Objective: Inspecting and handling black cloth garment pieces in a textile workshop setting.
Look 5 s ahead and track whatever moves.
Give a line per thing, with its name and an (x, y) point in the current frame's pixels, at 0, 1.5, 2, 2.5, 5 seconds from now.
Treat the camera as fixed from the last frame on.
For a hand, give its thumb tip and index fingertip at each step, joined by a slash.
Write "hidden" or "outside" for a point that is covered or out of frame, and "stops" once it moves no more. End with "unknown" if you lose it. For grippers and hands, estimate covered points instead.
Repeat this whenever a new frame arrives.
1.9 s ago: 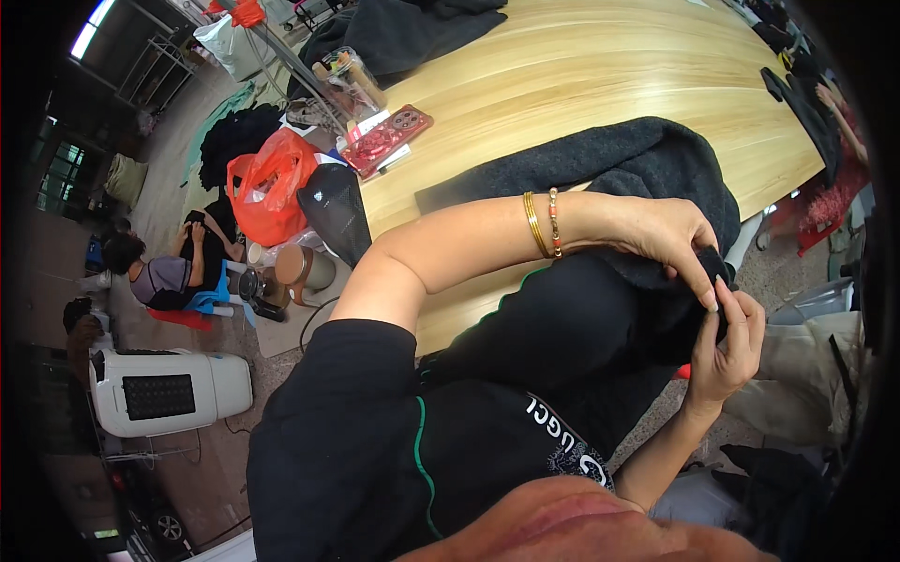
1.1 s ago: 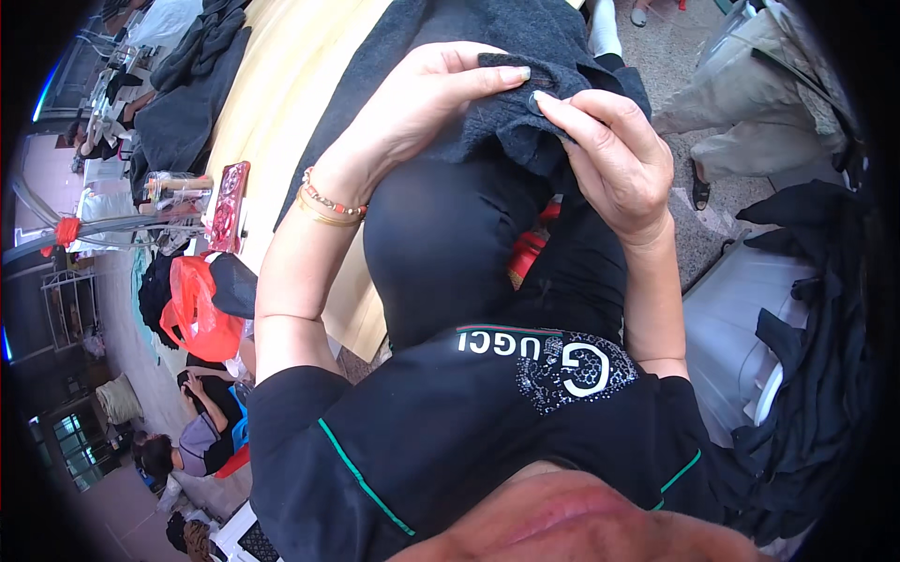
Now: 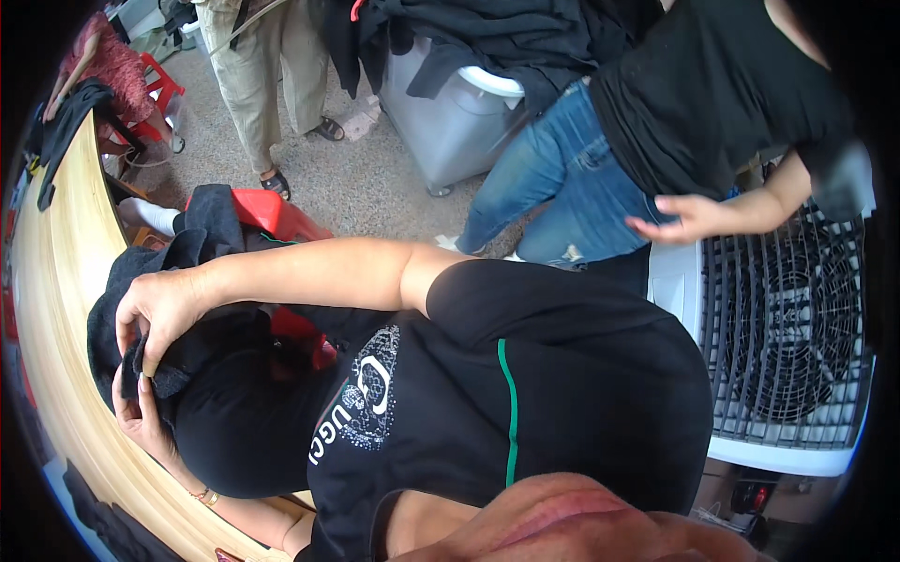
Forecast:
dark grey buttoned jacket: (148, 302) (133, 311) (134, 311) (135, 303) (71, 227)
left hand: (139, 378)/(126, 361) (152, 379)/(140, 369) (150, 383)/(140, 375) (145, 387)/(134, 379) (278, 281)/(289, 230)
right hand: (154, 380)/(135, 356) (163, 371)/(148, 350) (161, 373)/(150, 355) (160, 378)/(149, 359) (280, 295)/(261, 277)

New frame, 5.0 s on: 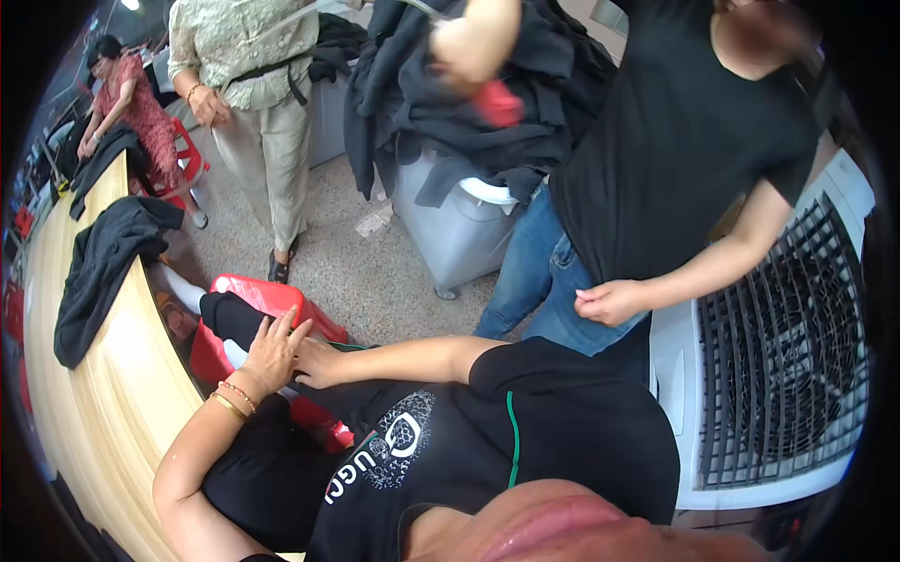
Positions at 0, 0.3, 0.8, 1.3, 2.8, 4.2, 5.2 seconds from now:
left hand: (301, 367)/(314, 322) (313, 374)/(331, 344) (303, 371)/(314, 349) (305, 373)/(306, 355) (293, 380)/(298, 352) (303, 376)/(307, 356) unknown

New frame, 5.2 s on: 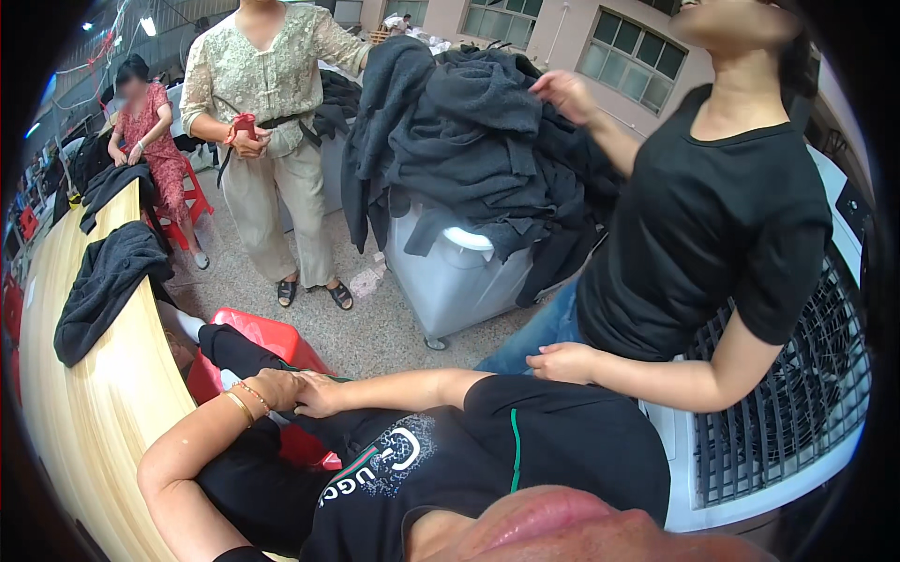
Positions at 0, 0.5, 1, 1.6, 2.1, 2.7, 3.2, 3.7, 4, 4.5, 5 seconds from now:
dark grey buttoned jacket: (108, 281) (108, 281) (108, 281) (108, 281) (108, 281) (108, 281) (108, 281) (108, 281) (96, 388) (86, 409) (139, 401)
right hand: (299, 415)/(284, 397) (294, 413)/(283, 398) (295, 418)/(277, 401) (352, 308)/(336, 322) (631, 425)/(546, 417) (596, 449)/(500, 436) (279, 354)/(265, 329) (260, 348)/(254, 366) (266, 369)/(260, 375) (241, 390)/(229, 388) (192, 421)/(185, 402)

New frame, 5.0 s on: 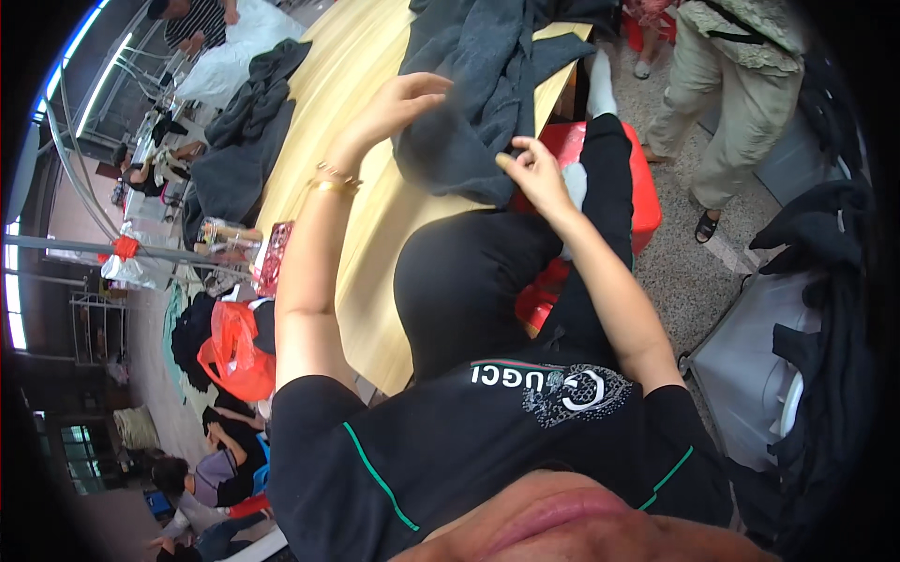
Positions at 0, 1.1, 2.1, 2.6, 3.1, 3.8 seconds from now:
dark grey buttoned jacket: (471, 98) (613, 174) (613, 225) (596, 208) (582, 206) (594, 220)
left hand: (442, 104)/(448, 96) (575, 88)/(591, 67) (490, 135)/(474, 131) (663, 116)/(646, 131) (590, 116)/(572, 120) (618, 135)/(629, 138)
right hand: (501, 162)/(513, 143) (821, 361)/(812, 352) (802, 223)/(794, 205) (672, 145)/(671, 126) (687, 141)/(685, 130) (630, 100)/(621, 69)

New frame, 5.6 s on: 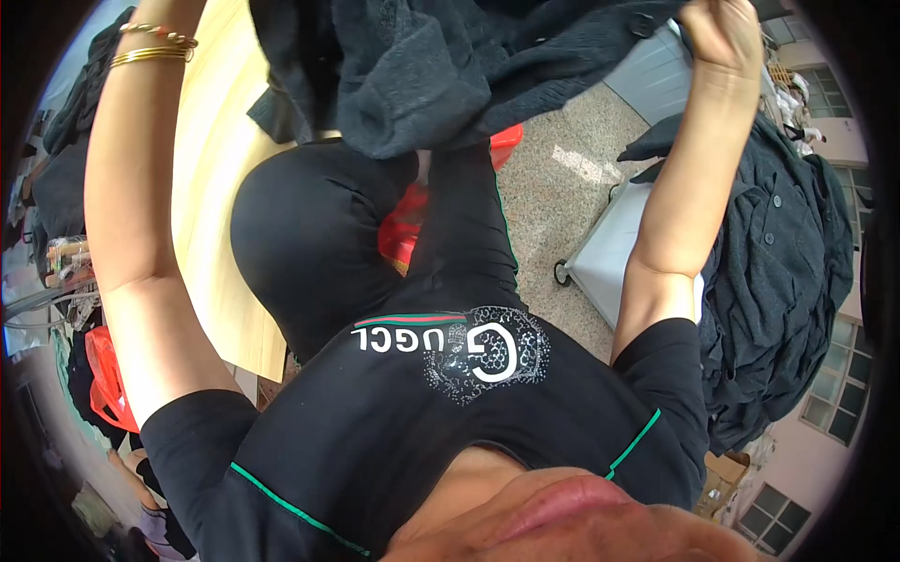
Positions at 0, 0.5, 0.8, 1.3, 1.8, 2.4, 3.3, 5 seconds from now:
dark grey buttoned jacket: (450, 63) (413, 88) (436, 119) (464, 105) (468, 120) (475, 127) (472, 130) (456, 71)
left hand: outside outside (518, 52)/(512, 56) (500, 44)/(504, 56) (506, 63)/(513, 62) (490, 80)/(498, 60) (485, 75)/(491, 62) outside

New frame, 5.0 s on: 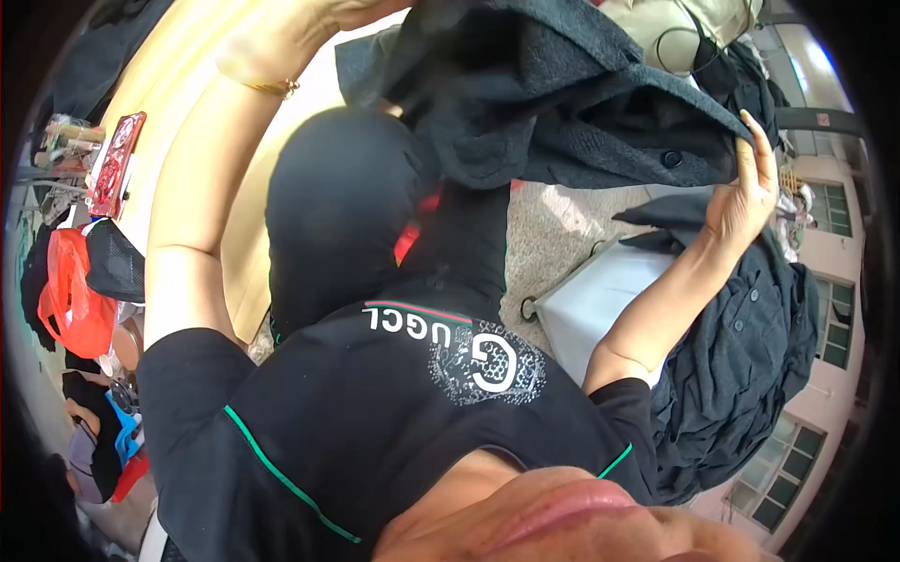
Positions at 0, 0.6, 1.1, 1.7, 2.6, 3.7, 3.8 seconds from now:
dark grey buttoned jacket: (541, 98) (531, 114) (511, 135) (514, 145) (512, 142) (524, 131) (531, 127)
left hand: outside (581, 55)/(581, 61) (565, 88)/(564, 75) (562, 103)/(569, 86) (553, 87)/(551, 69) (558, 49)/(549, 52) (559, 43)/(548, 44)
right hand: (732, 141)/(735, 120) (587, 92)/(591, 74) (570, 109)/(580, 86) (573, 124)/(588, 94) (591, 134)/(600, 116) (625, 201)/(635, 184) (654, 199)/(665, 184)

